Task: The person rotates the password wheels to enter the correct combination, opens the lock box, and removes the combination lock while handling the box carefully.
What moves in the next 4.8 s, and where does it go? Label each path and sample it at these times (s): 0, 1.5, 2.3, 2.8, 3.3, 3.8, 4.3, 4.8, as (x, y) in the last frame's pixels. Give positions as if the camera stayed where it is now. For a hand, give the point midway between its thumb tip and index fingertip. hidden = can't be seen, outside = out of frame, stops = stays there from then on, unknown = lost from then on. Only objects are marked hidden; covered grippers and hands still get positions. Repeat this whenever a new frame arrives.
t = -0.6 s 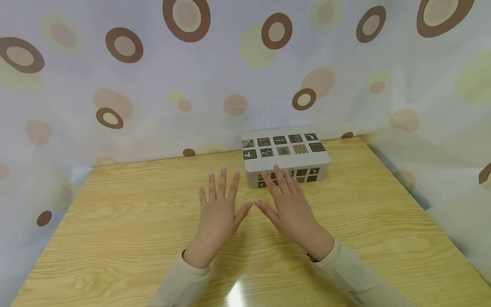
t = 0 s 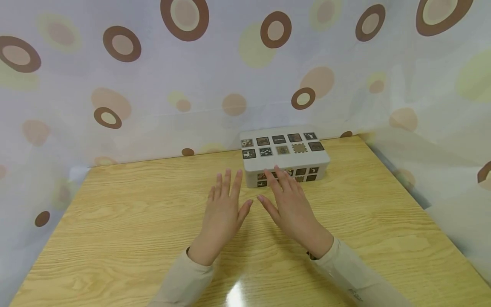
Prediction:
left hand: (252, 185) (266, 181) (272, 181) (276, 181) (278, 181) (280, 180) (286, 182) (289, 182)
right hand: (268, 183) (280, 178) (288, 177) (292, 177) (295, 178) stops

